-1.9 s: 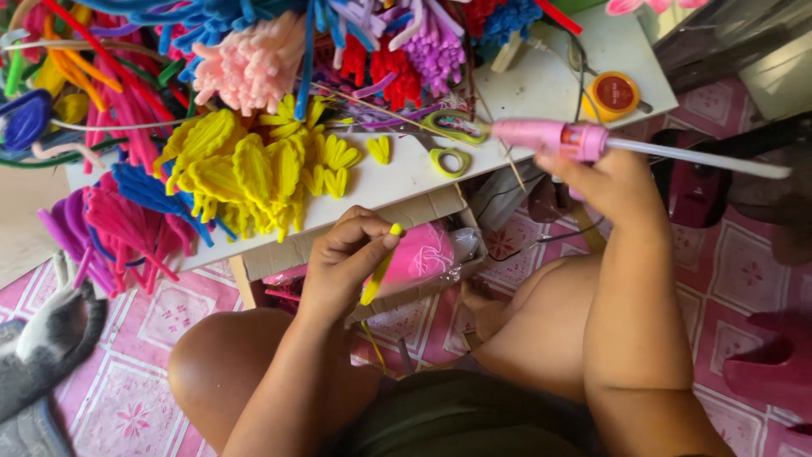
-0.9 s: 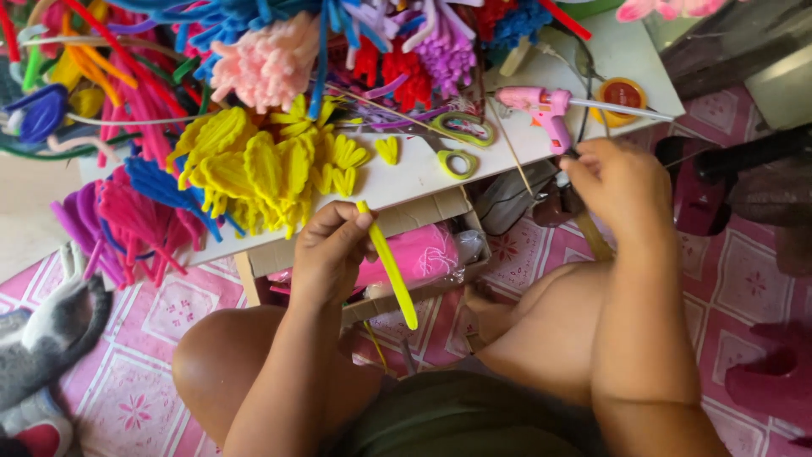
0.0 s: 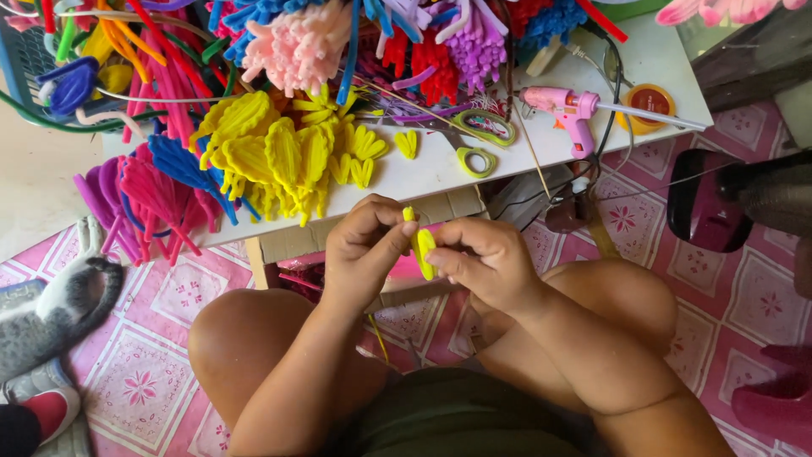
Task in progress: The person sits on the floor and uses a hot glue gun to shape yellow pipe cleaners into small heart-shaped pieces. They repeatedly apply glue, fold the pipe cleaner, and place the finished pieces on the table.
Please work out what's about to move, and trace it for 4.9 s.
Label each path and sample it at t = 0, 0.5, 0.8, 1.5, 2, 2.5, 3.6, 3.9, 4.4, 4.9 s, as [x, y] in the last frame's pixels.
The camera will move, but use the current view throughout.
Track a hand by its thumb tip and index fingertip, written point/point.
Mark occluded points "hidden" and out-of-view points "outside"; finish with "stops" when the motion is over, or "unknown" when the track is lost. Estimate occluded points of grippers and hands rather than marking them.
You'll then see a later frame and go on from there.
folded yellow pipe cleaner: [424, 249] [426, 252] [426, 257] [436, 300] [424, 289] [420, 296] [420, 230] [420, 215] [398, 223] [396, 235]
left hand: [413, 224]/[410, 230] [418, 238]/[418, 243] [423, 247]/[422, 248] [445, 279]/[435, 285] [439, 274]/[430, 278] [441, 277]/[433, 281] [427, 263]/[421, 265] [379, 235]/[361, 201] [405, 232]/[408, 212] [380, 233]/[381, 220]
right hand: [428, 256]/[430, 255] [425, 251]/[433, 258] [426, 260]/[434, 252] [444, 273]/[437, 268] [444, 256]/[441, 259] [442, 260]/[437, 265] [444, 260]/[453, 261] [456, 223]/[456, 223] [441, 231]/[438, 233] [437, 241]/[436, 242]

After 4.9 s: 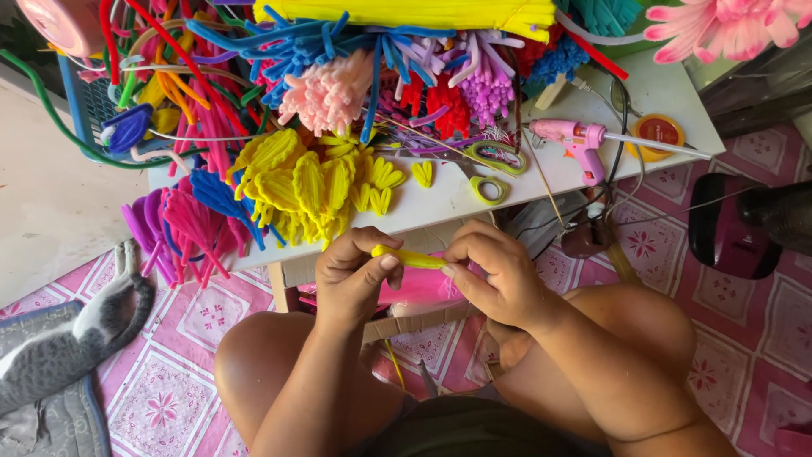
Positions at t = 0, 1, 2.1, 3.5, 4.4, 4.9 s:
pink hot glue gun: [576, 136] [576, 136] [576, 136] [512, 271] [514, 264] [581, 134]
folded yellow pipe cleaner: [409, 258] [403, 248] [407, 242] [362, 244] [356, 242] [366, 244]
left hand: [394, 256]/[395, 243] [429, 261]/[434, 254] [432, 265]/[432, 259] [392, 260]/[393, 255] [385, 261]/[386, 258] [392, 264]/[390, 261]
right hand: [448, 263]/[447, 264] [446, 272]/[449, 282] [440, 269]/[455, 278] [492, 299]/[501, 266] [510, 277]/[514, 256] [570, 160]/[583, 144]

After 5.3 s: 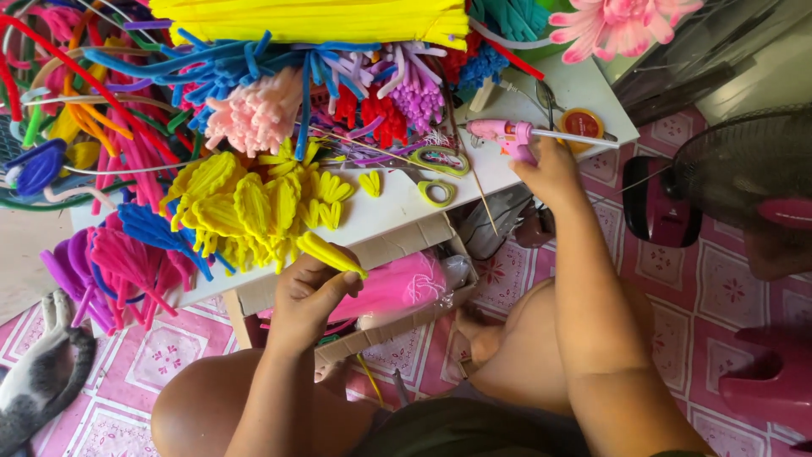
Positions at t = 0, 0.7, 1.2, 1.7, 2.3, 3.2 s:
folded yellow pipe cleaner: [331, 255] [408, 261] [405, 253] [376, 246] [370, 245] [369, 246]
left hand: [357, 276]/[354, 271] [408, 280]/[403, 277] [403, 272]/[398, 271] [381, 260]/[375, 266] [385, 259]/[378, 264] [388, 261]/[381, 265]
right hand: [517, 164]/[534, 141] [410, 246]/[403, 241] [421, 237]/[417, 233] [413, 242]/[409, 235] [392, 259]/[393, 252] [391, 261]/[389, 259]

